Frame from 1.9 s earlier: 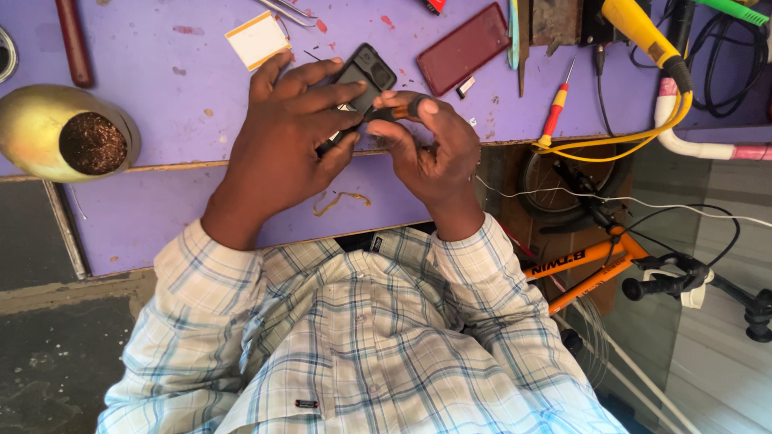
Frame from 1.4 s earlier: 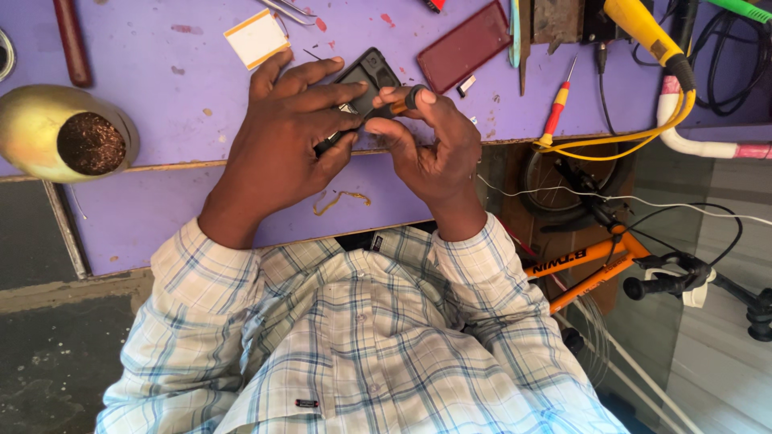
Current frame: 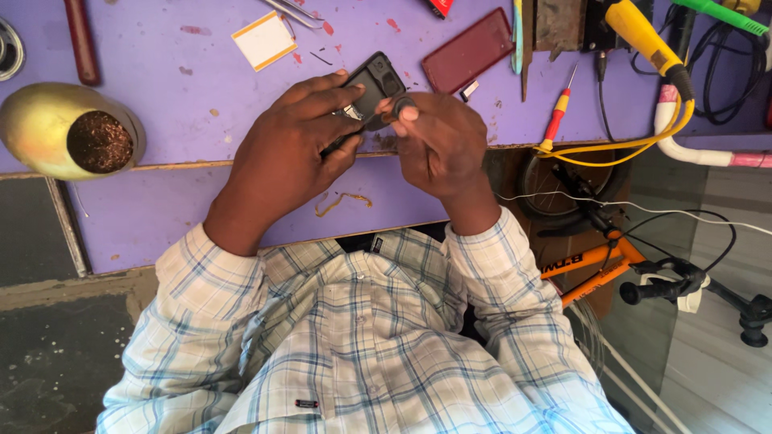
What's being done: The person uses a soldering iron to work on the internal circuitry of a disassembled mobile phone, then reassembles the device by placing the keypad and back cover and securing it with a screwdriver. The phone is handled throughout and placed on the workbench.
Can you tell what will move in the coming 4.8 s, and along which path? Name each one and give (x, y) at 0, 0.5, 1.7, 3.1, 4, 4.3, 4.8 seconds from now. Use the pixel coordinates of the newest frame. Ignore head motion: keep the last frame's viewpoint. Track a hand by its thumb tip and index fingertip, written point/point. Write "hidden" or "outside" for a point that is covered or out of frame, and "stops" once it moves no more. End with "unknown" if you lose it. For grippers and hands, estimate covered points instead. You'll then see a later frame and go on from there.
black and orange screwdriver: (396, 110) (398, 119) (387, 117) (377, 125) (454, 83) (453, 80) (433, 68)
left hand: (355, 145)/(358, 128) (357, 143)/(356, 128) (355, 147)/(353, 119) (353, 147)/(341, 108) (319, 62)/(310, 67) (322, 40)/(314, 38) (318, 97)/(321, 91)
right hand: (397, 118)/(408, 108) (394, 130)/(423, 112) (369, 143)/(397, 108) (373, 129)/(387, 113) (450, 95)/(511, 59) (449, 90)/(511, 54) (423, 85)/(490, 44)

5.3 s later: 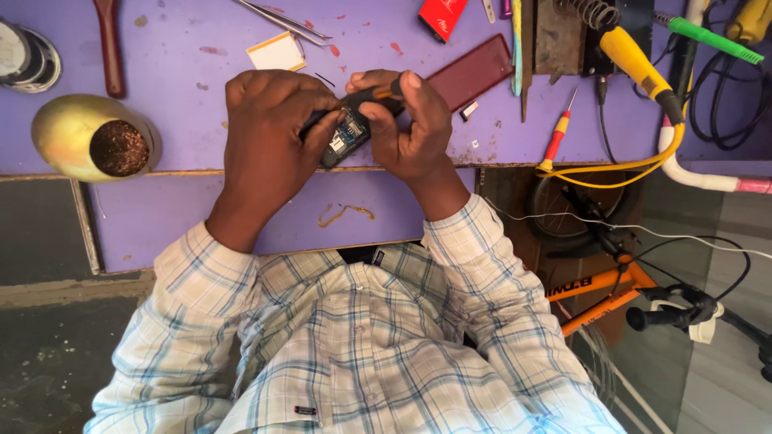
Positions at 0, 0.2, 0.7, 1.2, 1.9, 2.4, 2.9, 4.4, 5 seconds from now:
black mobile phone: (350, 124) (350, 122) (351, 123) (350, 123) (346, 124) (343, 123) (353, 123) (363, 114) (364, 120)
black and orange screwdriver: (376, 93) (382, 90) (372, 90) (372, 84) (355, 82) (355, 77) (366, 81) (392, 62) (396, 65)
left hand: (340, 117)/(334, 108) (341, 114)/(333, 109) (344, 118)/(334, 111) (317, 127)/(338, 100) (319, 126)/(334, 100) (324, 119)/(326, 105) (339, 140)/(339, 106) stops
right hand: (368, 111)/(410, 67) (371, 110)/(414, 68) (362, 111)/(402, 61) (351, 99)/(388, 66) (339, 99)/(362, 59) (347, 100)/(363, 58) (345, 99)/(373, 61) (382, 80)/(423, 29) (387, 78)/(428, 25)

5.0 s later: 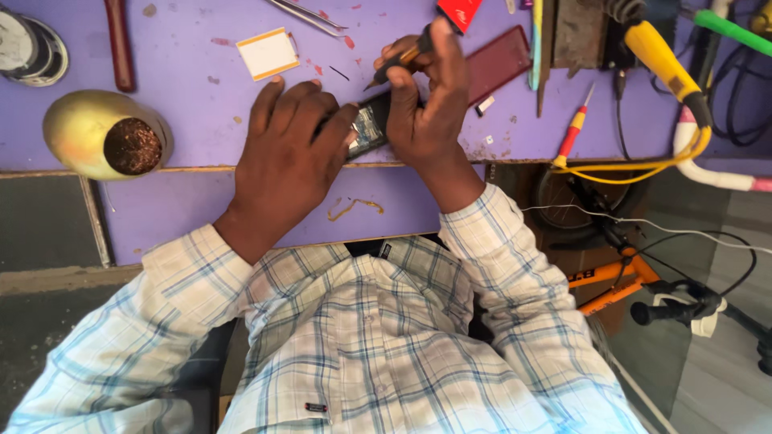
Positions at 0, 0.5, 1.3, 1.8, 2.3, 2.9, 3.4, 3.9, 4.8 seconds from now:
black mobile phone: (372, 121) (395, 155) (394, 123) (398, 125) (445, 114) (445, 114) (420, 119) (271, 135) (259, 127)
black and orange screwdriver: (405, 57) (467, 58) (429, 72) (482, 112) (550, 103) (549, 108) (547, 96) (326, 79) (298, 65)
left hand: (349, 138)/(350, 107) (382, 174)/(336, 91) (365, 150)/(347, 100) (364, 154)/(345, 91) (394, 140)/(388, 115) (411, 102)/(412, 95) (332, 105)/(320, 100) (285, 122)/(270, 116) (273, 126)/(273, 107)
right hand: (396, 72)/(441, 14) (484, 59)/(537, 22) (397, 66)/(418, 37) (506, 104)/(482, 82) (590, 113)/(565, 96) (582, 116)/(561, 94) (543, 101)/(568, 85) (319, 105)/(368, 35) (293, 92)/(320, 26)

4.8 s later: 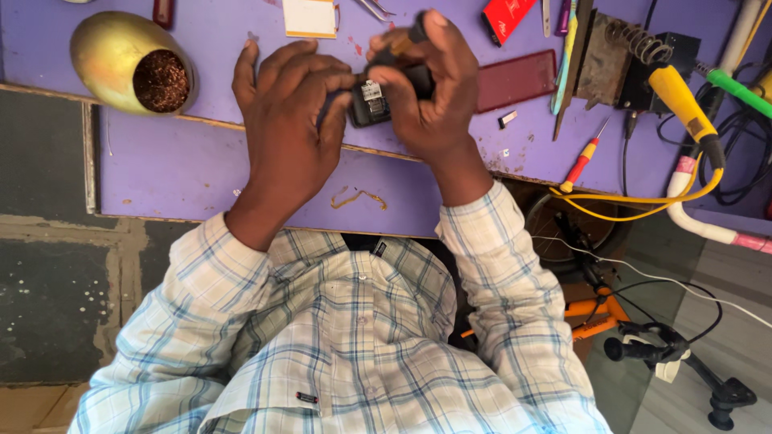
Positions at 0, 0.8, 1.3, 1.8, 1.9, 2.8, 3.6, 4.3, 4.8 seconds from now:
black mobile phone: (386, 96) (369, 93) (374, 87) (370, 87) (368, 88) (382, 85) (384, 86) (401, 77) (401, 77)
black and orange screwdriver: (396, 48) (364, 49) (373, 56) (373, 55) (378, 50) (387, 59) (383, 56) (588, 126) (572, 121)
left hand: (341, 103)/(348, 84) (354, 109)/(343, 73) (372, 128)/(343, 76) (373, 126)/(343, 79) (372, 126)/(343, 79) (372, 127)/(343, 81) (369, 126)/(340, 79) (384, 118)/(353, 79) (446, 106)/(439, 107)
right hand: (377, 73)/(435, 16) (344, 78)/(378, 28) (353, 91)/(392, 51) (347, 81)/(377, 47) (360, 75)/(371, 42) (350, 85)/(374, 46) (350, 86)/(368, 40) (600, 133)/(662, 131) (571, 128)/(632, 119)

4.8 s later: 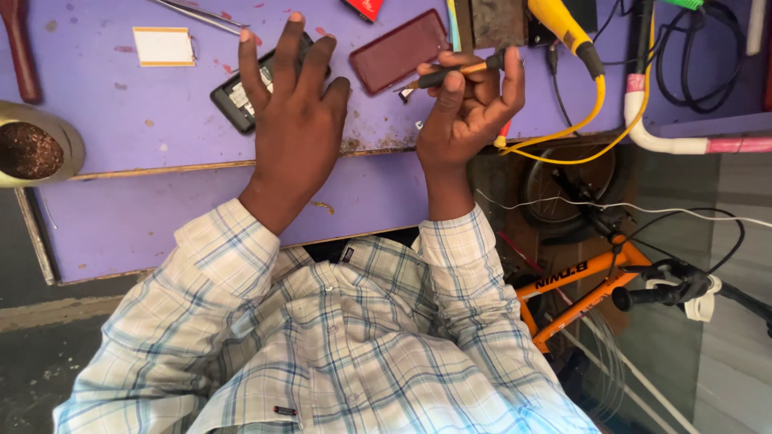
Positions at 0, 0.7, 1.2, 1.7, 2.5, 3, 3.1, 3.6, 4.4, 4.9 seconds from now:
black and orange screwdriver: (456, 72) (366, 138) (301, 140) (289, 140) (255, 129) (229, 109) (224, 106) (218, 105) (234, 110) (240, 105)
left hand: (333, 96)/(329, 100) (263, 156)/(261, 154) (278, 156)/(266, 155) (267, 157)/(256, 156) (264, 146)/(250, 140) (238, 154)/(242, 121) (237, 155)/(240, 119) (236, 155)/(235, 120) (255, 130)/(196, 69) (252, 129)/(203, 85)
right hand: (456, 80)/(515, 51) (364, 148)/(410, 121) (305, 152)/(329, 122) (294, 153)/(316, 123) (259, 136)/(251, 105) (234, 119)/(221, 91) (228, 117)/(214, 86) (224, 120)/(206, 89) (241, 130)/(227, 103) (245, 131)/(226, 94)

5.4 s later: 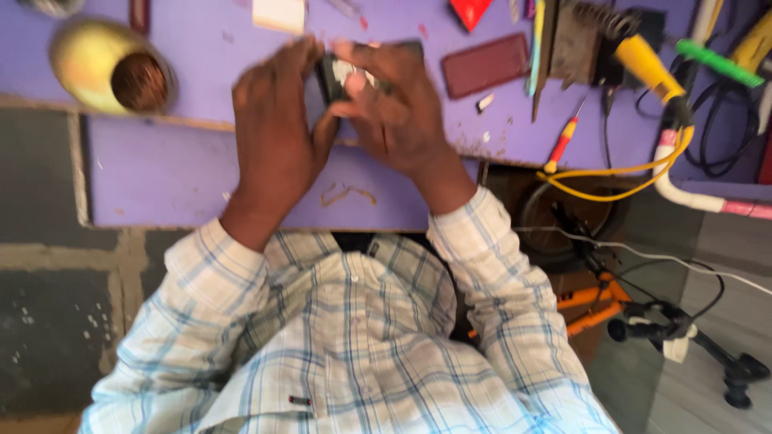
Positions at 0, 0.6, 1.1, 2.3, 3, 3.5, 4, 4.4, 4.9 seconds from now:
black mobile phone: (364, 70) (375, 136) (374, 119) (365, 57) stops
black and orange screwdriver: (352, 90) (359, 151) (423, 126) (498, 73) (490, 70) (482, 69) (483, 62) (477, 58) (474, 66)
left hand: (336, 110)/(307, 43) (340, 174)/(322, 119) (344, 153)/(321, 115) (370, 171)/(357, 170) (438, 82)/(432, 75) (438, 82)/(429, 75) (413, 94)/(432, 70) (413, 91)/(430, 69) (420, 80)/(434, 37)
right hand: (331, 106)/(356, 76) (350, 167)/(368, 147) (424, 119)/(415, 123) (492, 89)/(549, 63) (478, 83)/(535, 63) (473, 79)/(520, 54) (469, 67)/(520, 49) (462, 65)/(509, 45) (445, 66)/(500, 55)

